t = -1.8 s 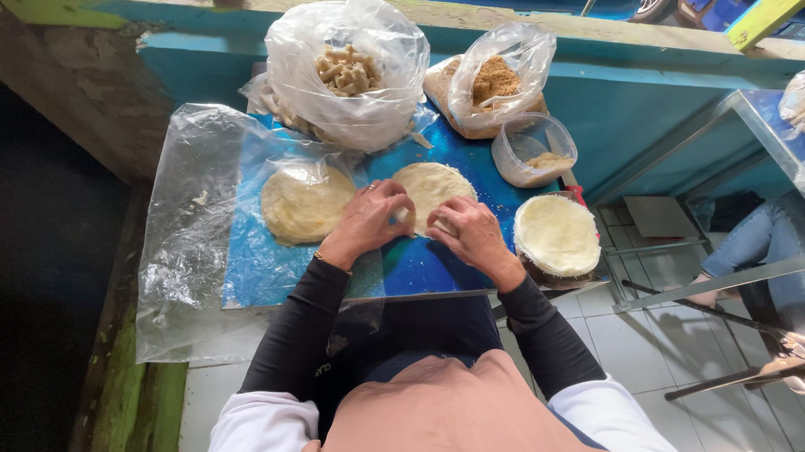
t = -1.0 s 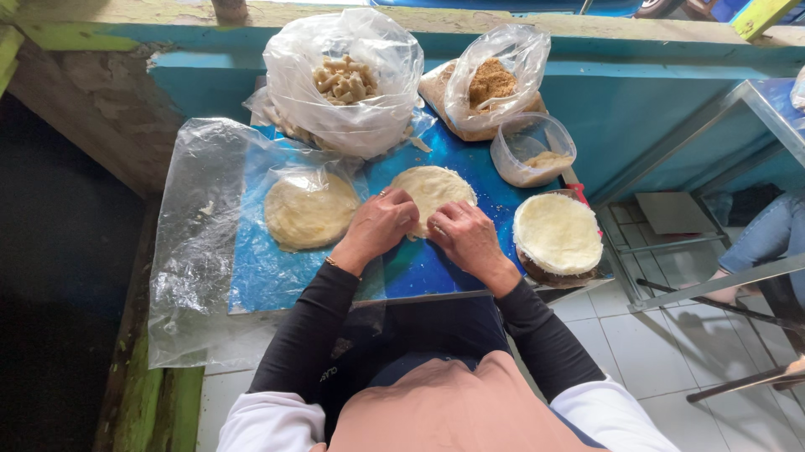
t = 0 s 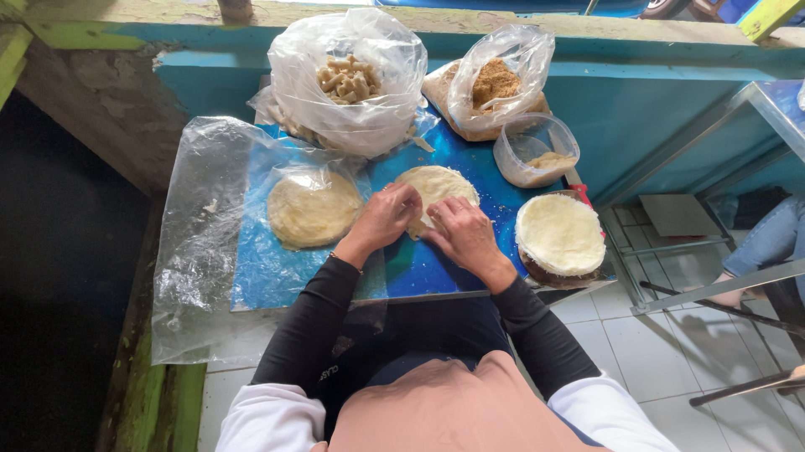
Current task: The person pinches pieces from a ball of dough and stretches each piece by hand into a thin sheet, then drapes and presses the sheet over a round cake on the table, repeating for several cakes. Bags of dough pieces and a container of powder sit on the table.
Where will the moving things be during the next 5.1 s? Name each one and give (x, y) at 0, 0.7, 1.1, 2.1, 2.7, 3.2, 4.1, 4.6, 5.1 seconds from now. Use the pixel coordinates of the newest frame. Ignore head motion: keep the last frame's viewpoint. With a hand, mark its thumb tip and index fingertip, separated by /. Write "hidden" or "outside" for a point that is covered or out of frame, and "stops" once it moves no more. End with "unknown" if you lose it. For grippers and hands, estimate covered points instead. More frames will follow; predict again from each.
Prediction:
thin round dough sheet: (435, 195) (430, 196) (476, 170) (550, 250) (555, 230) stops
left hand: (419, 208)/(417, 205) (417, 211)/(415, 189) (412, 211)/(416, 201) (528, 215)/(536, 225) (515, 242)/(529, 239) (513, 257)/(524, 253) (393, 210)/(397, 204) (406, 219)/(408, 215) (410, 215)/(409, 214)
right hand: (430, 230)/(435, 214) (434, 182)/(439, 178) (500, 145)/(503, 149) (580, 223)/(569, 225) (573, 267)/(565, 249) (579, 281)/(564, 256) (424, 229)/(430, 221) (430, 220)/(434, 215) (422, 229)/(430, 219)

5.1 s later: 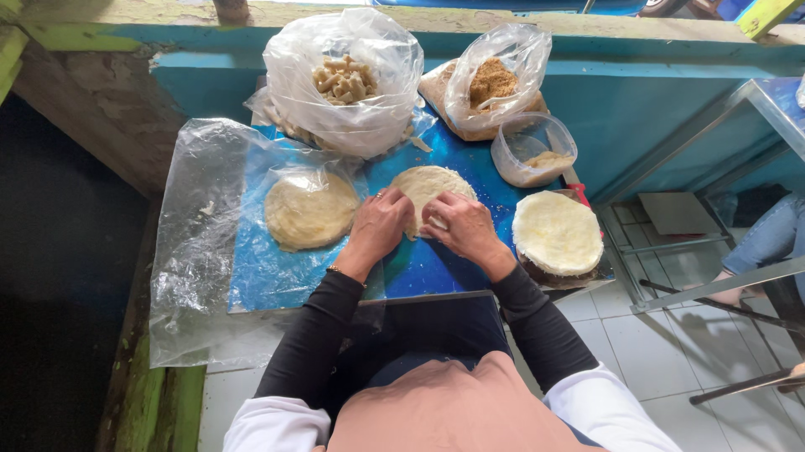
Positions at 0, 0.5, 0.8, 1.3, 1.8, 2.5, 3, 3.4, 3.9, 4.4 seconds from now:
left hand: (408, 215)/(407, 213) (409, 218)/(410, 215) (416, 221)/(414, 216) (424, 219)/(419, 214) (423, 220)/(419, 209) (448, 197)/(444, 196) (444, 197)/(441, 192) (403, 160)/(402, 158) (398, 173)/(397, 164) (408, 206)/(398, 188)
right hand: (420, 229)/(428, 219) (428, 219)/(432, 217) (427, 217)/(431, 213) (430, 211)/(436, 207) (437, 207)/(430, 199) (455, 203)/(456, 197) (450, 238)/(443, 220) (450, 239)/(440, 220) (448, 238)/(438, 220) (443, 234)/(439, 217)

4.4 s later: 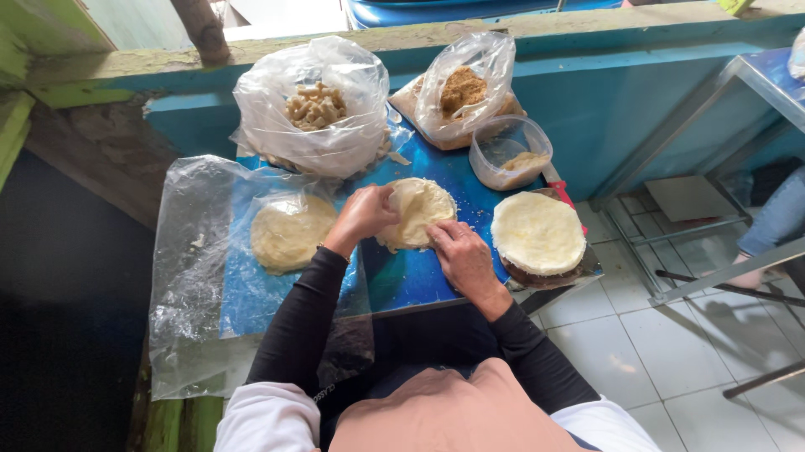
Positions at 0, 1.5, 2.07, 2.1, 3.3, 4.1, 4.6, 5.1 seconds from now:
thin round dough sheet: (416, 210) (410, 199) (411, 201) (412, 200) (420, 162) (424, 165) (436, 152) (462, 195)
left hand: (399, 217)/(389, 201) (393, 199)/(389, 190) (388, 211)/(382, 213) (387, 207)/(382, 208) (433, 110)/(429, 112) (415, 208)/(414, 175) (421, 195)/(414, 172) (455, 205)/(453, 187)
right hand: (432, 242)/(427, 225) (403, 239)/(397, 227) (407, 239)/(391, 230) (407, 239)/(391, 230) (401, 240)/(392, 221) (421, 152)/(416, 143) (438, 148)/(430, 139) (451, 202)/(457, 187)

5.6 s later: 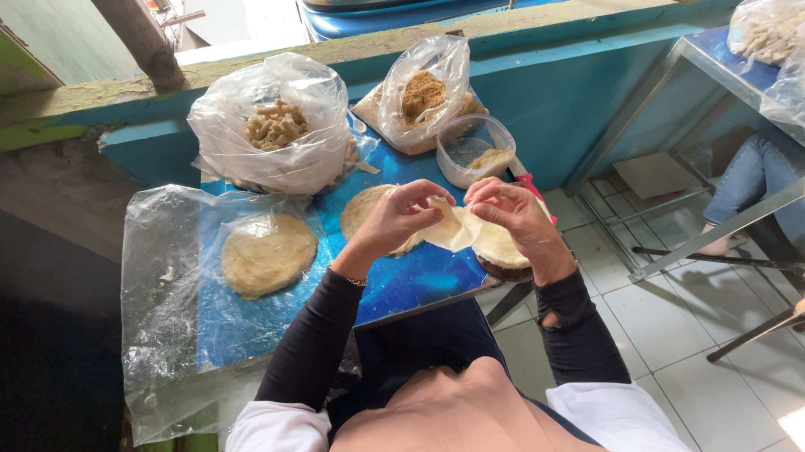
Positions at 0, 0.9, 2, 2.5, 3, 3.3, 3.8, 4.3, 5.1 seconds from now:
thin round dough sheet: (458, 226) (524, 229) (518, 189) (510, 225) stops
left hand: (444, 215)/(450, 203) (503, 210)/(502, 205) (500, 203)/(506, 194) (481, 244)/(489, 238) (407, 249)/(407, 231) (375, 246)/(372, 229) (420, 227)/(406, 224) (412, 222)/(407, 219) (424, 218)/(419, 217)
right hand: (475, 212)/(472, 210) (552, 217)/(554, 202) (555, 202)/(554, 194) (548, 253)/(544, 246) (543, 238)/(540, 227) (433, 233)/(422, 221) (418, 220)/(414, 215) (424, 209)/(433, 206) (421, 238)/(415, 233)

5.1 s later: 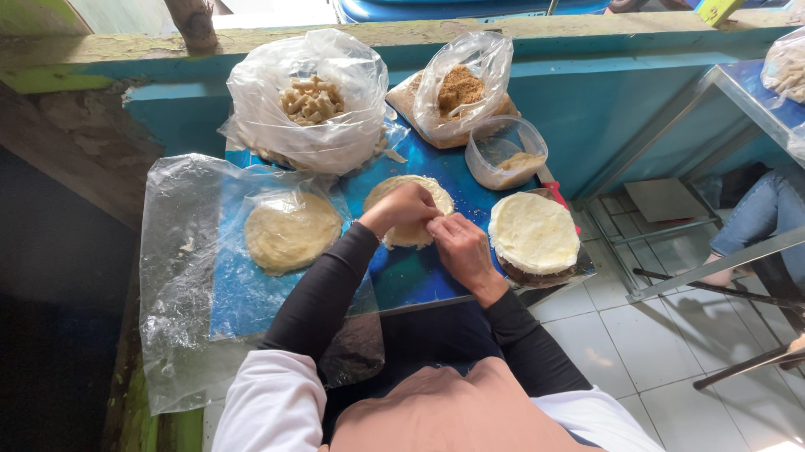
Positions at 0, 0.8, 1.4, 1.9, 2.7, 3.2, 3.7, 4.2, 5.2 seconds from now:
thin round dough sheet: (410, 207) (417, 211) (408, 189) (389, 141) (459, 249) (490, 271) (494, 277) (519, 266) (531, 228)
left hand: (438, 213)/(433, 212) (422, 204)/(422, 202) (386, 154)/(389, 152) (359, 87)/(366, 85) (450, 235)/(452, 227) (461, 248)/(469, 244) (464, 271)/(478, 249) (495, 246)/(490, 238) (500, 248)/(505, 247)
right hand: (436, 233)/(431, 227) (438, 237)/(431, 228) (440, 240)/(432, 233) (442, 241)/(433, 234) (473, 230)/(468, 223) (496, 242)/(487, 245) (499, 257)/(490, 256) (531, 248)/(525, 244) (556, 267)/(539, 248)

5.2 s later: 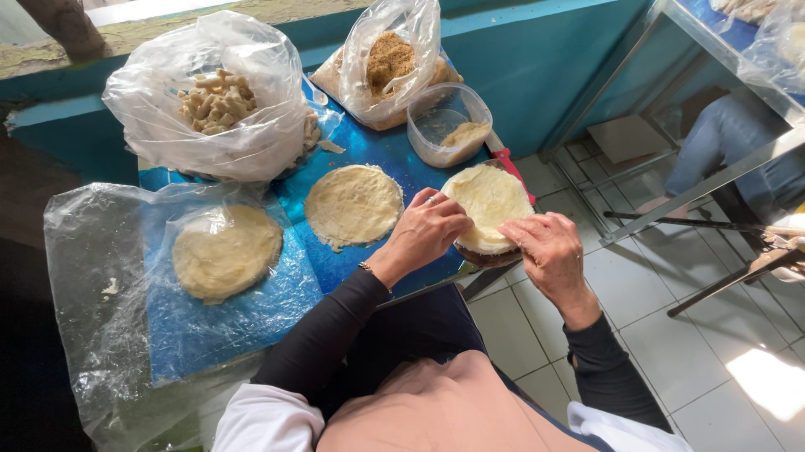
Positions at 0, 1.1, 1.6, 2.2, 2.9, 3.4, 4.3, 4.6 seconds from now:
left hand: (463, 230)/(468, 228) (442, 232)/(450, 228) (467, 214)/(461, 175) (416, 228)/(420, 222) (323, 199)/(326, 195) (334, 209)/(336, 207) (353, 211)/(355, 197) (360, 201)/(361, 196)
right hand: (523, 240)/(502, 224) (484, 258)/(482, 230) (483, 255)/(483, 229) (500, 245)/(500, 232) (359, 222)/(361, 212) (361, 212)/(373, 203) (363, 203)/(369, 197) (358, 214)/(376, 184)

